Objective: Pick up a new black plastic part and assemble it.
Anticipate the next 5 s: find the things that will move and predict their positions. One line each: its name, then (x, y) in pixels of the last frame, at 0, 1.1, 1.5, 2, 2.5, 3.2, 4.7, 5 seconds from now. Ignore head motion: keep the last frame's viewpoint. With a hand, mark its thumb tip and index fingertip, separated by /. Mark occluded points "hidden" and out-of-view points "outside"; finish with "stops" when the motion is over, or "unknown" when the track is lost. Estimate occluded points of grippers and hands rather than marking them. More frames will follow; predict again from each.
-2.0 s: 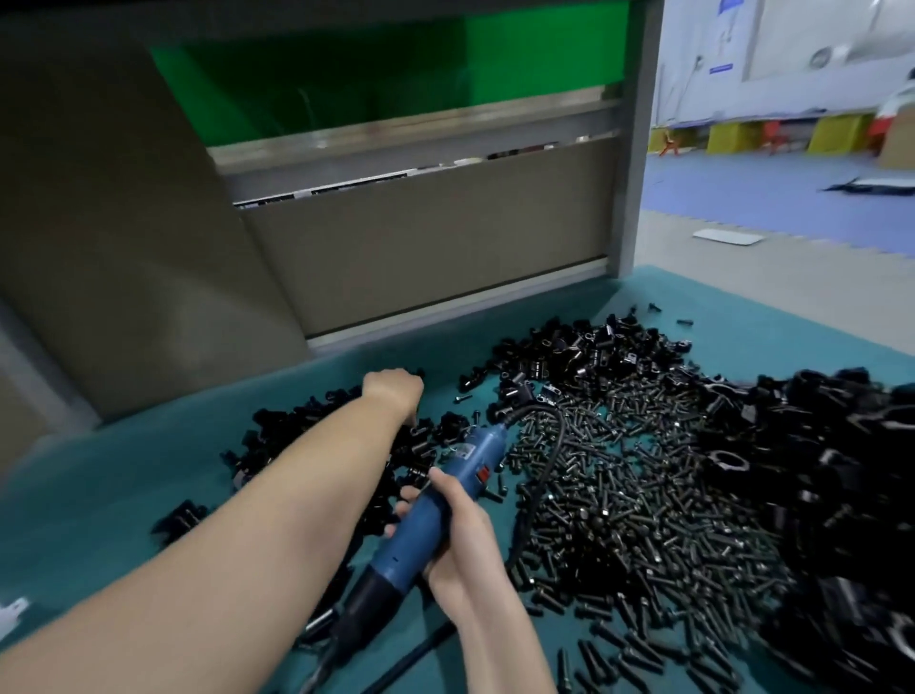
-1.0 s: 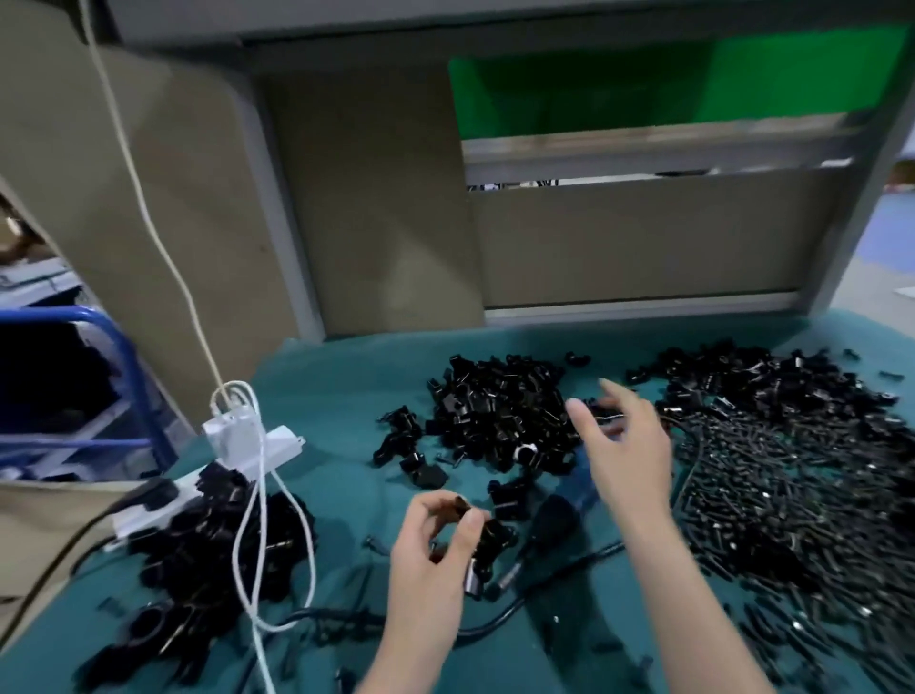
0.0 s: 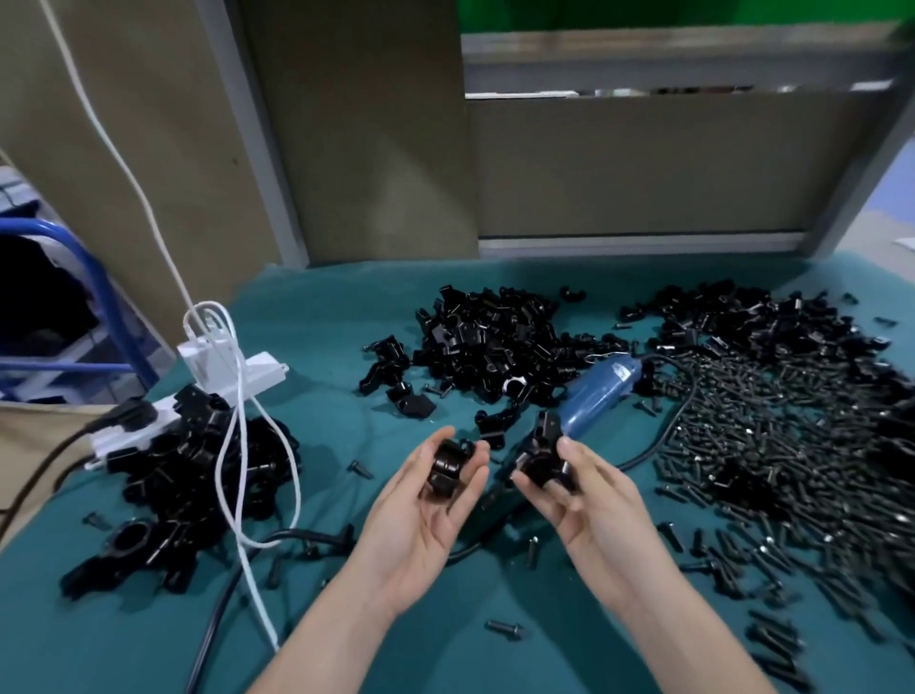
black plastic clamp bracket: (543, 452) (516, 491) (517, 490) (592, 534) (609, 503) stops
small curved black plastic clamp cap: (449, 467) (477, 497) (461, 512) (444, 487) stops
left hand: (429, 448)/(456, 432) (518, 502)/(509, 474) (499, 494)/(509, 458) (548, 538)/(639, 443) (609, 524)/(623, 457) (609, 534)/(614, 496) (601, 524)/(601, 493) (604, 522)/(603, 492)
right hand: (557, 444)/(531, 453) (514, 479)/(524, 476) (515, 478)/(508, 477) (563, 555)/(574, 516) (618, 506)/(617, 493) (623, 517)/(616, 498) (776, 421)/(780, 422) (793, 416)/(788, 420)

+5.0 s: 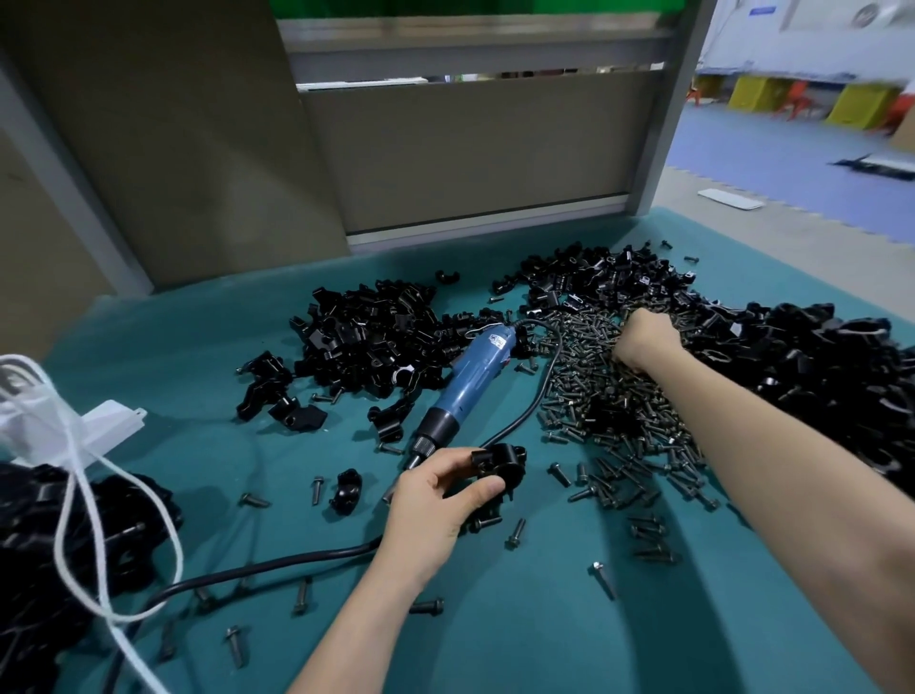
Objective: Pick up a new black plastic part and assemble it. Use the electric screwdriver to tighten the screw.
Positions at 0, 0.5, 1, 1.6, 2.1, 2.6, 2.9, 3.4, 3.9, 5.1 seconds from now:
black plastic clamp bracket: (499, 465) (496, 465) (496, 463) (494, 464) (497, 464) (497, 464) (496, 464) (498, 469) (501, 469) (350, 485)
left hand: (499, 480)/(495, 453) (498, 480)/(497, 456) (502, 473)/(501, 447) (495, 477)/(495, 446) (499, 478)/(494, 448) (498, 479)/(496, 450) (499, 481)/(499, 447) (502, 481)/(502, 447) (504, 486)/(501, 454) (381, 469)/(389, 482)
right hand: (636, 348)/(633, 352) (475, 448)/(469, 438) (478, 462)/(483, 454) (521, 419)/(511, 409) (639, 390)/(630, 385) (536, 424)/(521, 423) (509, 430)/(487, 426) (513, 445)/(517, 445) (511, 450)/(521, 470) (451, 361)/(512, 353)

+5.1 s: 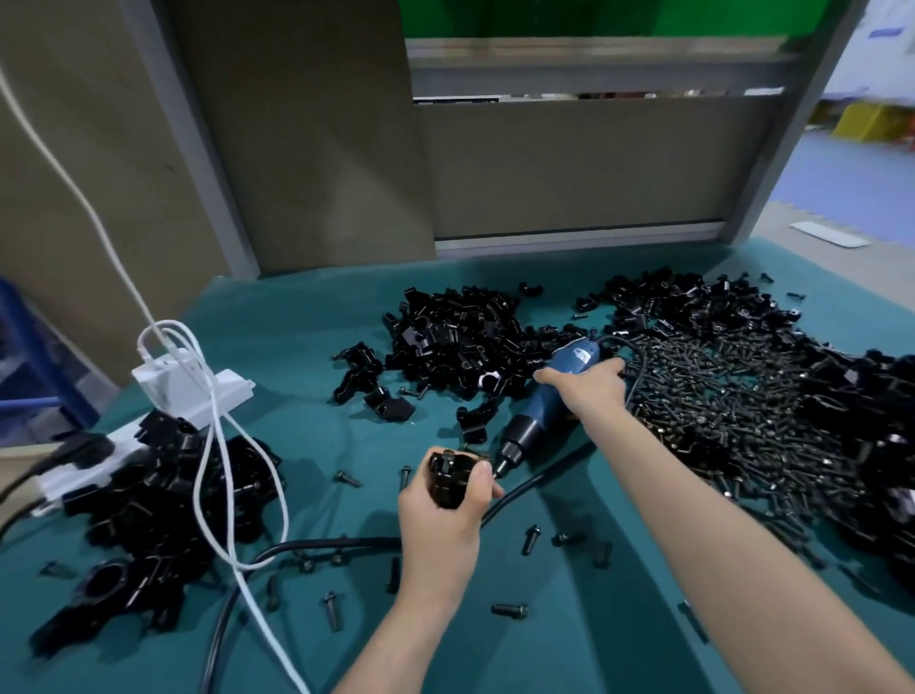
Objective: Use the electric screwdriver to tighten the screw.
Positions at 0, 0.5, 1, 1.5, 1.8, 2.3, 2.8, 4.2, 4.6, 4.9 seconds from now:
blue electric screwdriver: (545, 401) (538, 394) (638, 376) (646, 374) (643, 375) (640, 372) (647, 373) hidden hidden hidden
black plastic clamp bracket: (450, 478) (446, 485) (449, 484) (455, 480) (463, 481) (471, 487) (478, 488) hidden hidden hidden
left hand: (485, 467)/(484, 482) (473, 468)/(481, 504) (476, 465)/(493, 497) (483, 458)/(501, 492) (492, 469)/(489, 495) (504, 477)/(491, 509) (522, 496)/(498, 482) unknown
right hand: (536, 372)/(597, 372) (526, 367)/(573, 381) (654, 342)/(657, 355) (656, 329)/(660, 327) (670, 323)/(659, 321) (670, 322)/(644, 314) (663, 313)/(646, 313) unknown

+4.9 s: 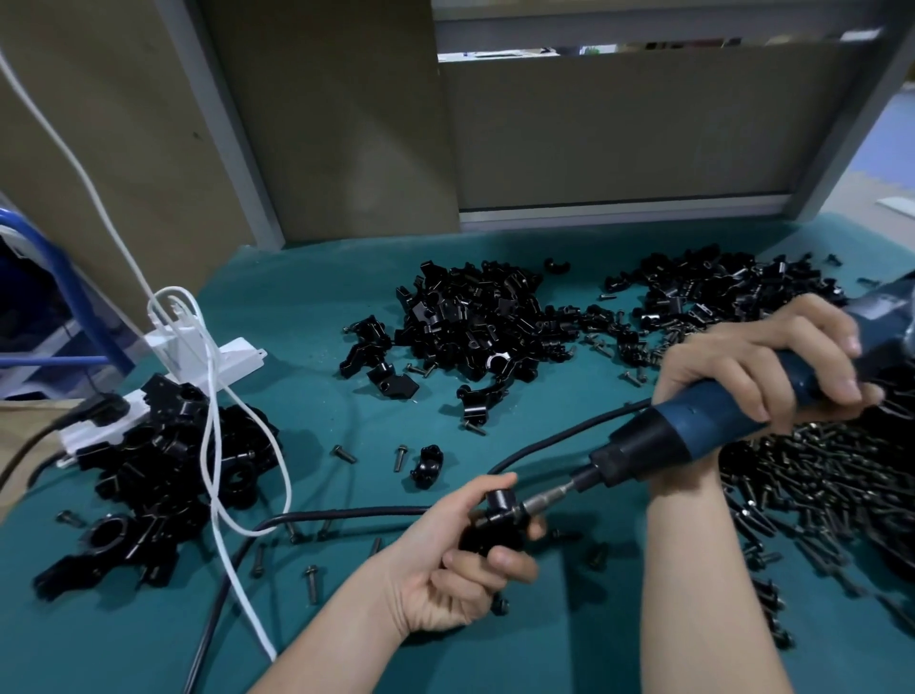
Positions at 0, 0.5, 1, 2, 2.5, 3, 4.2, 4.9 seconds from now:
blue electric screwdriver: hidden (601, 404) (565, 426) stops
black plastic clamp bracket: hidden (459, 469) (448, 455) (452, 434) (441, 431) (439, 431) (446, 442) (427, 435)

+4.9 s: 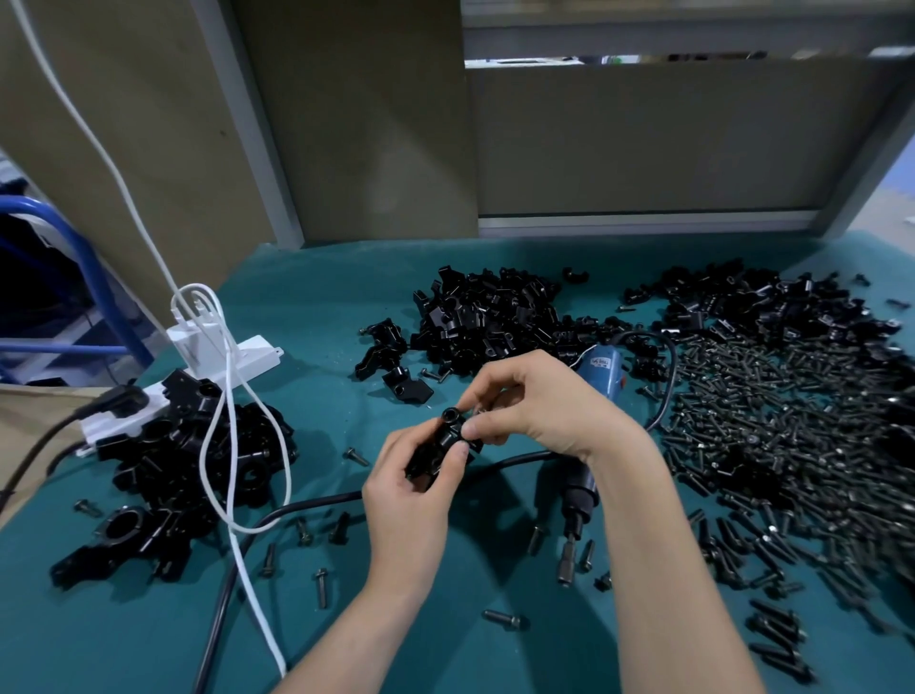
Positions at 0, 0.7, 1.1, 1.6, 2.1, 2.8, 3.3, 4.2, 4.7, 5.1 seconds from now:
blue electric screwdriver: (589, 436) (589, 436) (589, 436) (589, 436) (589, 436) (627, 352) (640, 366) (634, 367) (631, 364) (627, 361)
black plastic clamp bracket: (442, 444) (447, 446) (449, 449) (461, 447) (448, 468) (451, 470) (462, 482) (471, 485) stops
left hand: (459, 443)/(451, 421) (473, 450)/(449, 416) (472, 449)/(456, 418) (472, 442)/(464, 438) (471, 451)/(467, 457) (479, 456)/(469, 472) (492, 471)/(482, 482) (502, 484)/(491, 483) stops
right hand: (463, 434)/(463, 416) (461, 419)/(474, 412) (465, 421)/(473, 411) (475, 424)/(479, 415) (505, 391)/(505, 390) (605, 321)/(602, 318) (653, 321)/(648, 312) (641, 327)/(639, 318) (637, 325)/(633, 314) (630, 324)/(628, 313)

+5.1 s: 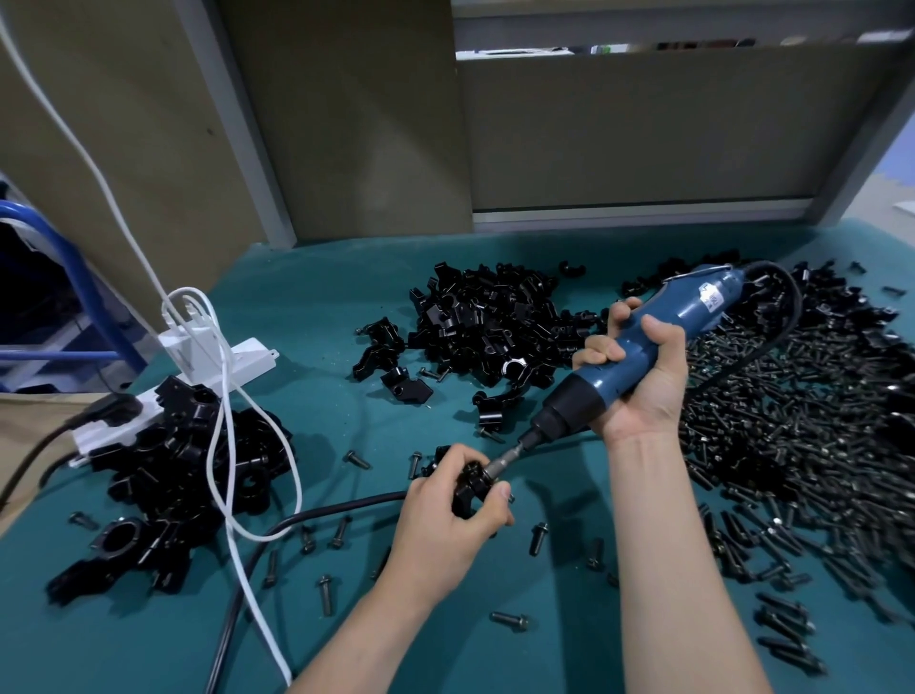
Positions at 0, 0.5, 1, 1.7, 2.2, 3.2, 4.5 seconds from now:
blue electric screwdriver: (631, 358) (628, 356) (636, 349) (659, 359) (665, 367) (652, 367) (646, 368)
black plastic clamp bracket: (473, 486) (471, 486) (469, 500) (465, 468) (470, 474) (475, 487) (464, 488)
left hand: (511, 487)/(500, 484) (509, 487)/(499, 487) (474, 450)/(501, 482) (499, 465)/(492, 448) (494, 461)/(494, 452) (466, 448)/(492, 475) (459, 443)/(485, 476)
right hand: (632, 320)/(630, 308) (628, 319)/(626, 307) (658, 323)/(641, 286) (728, 308)/(663, 307) (729, 312)/(670, 310) (710, 308)/(650, 303) (703, 306)/(643, 295)

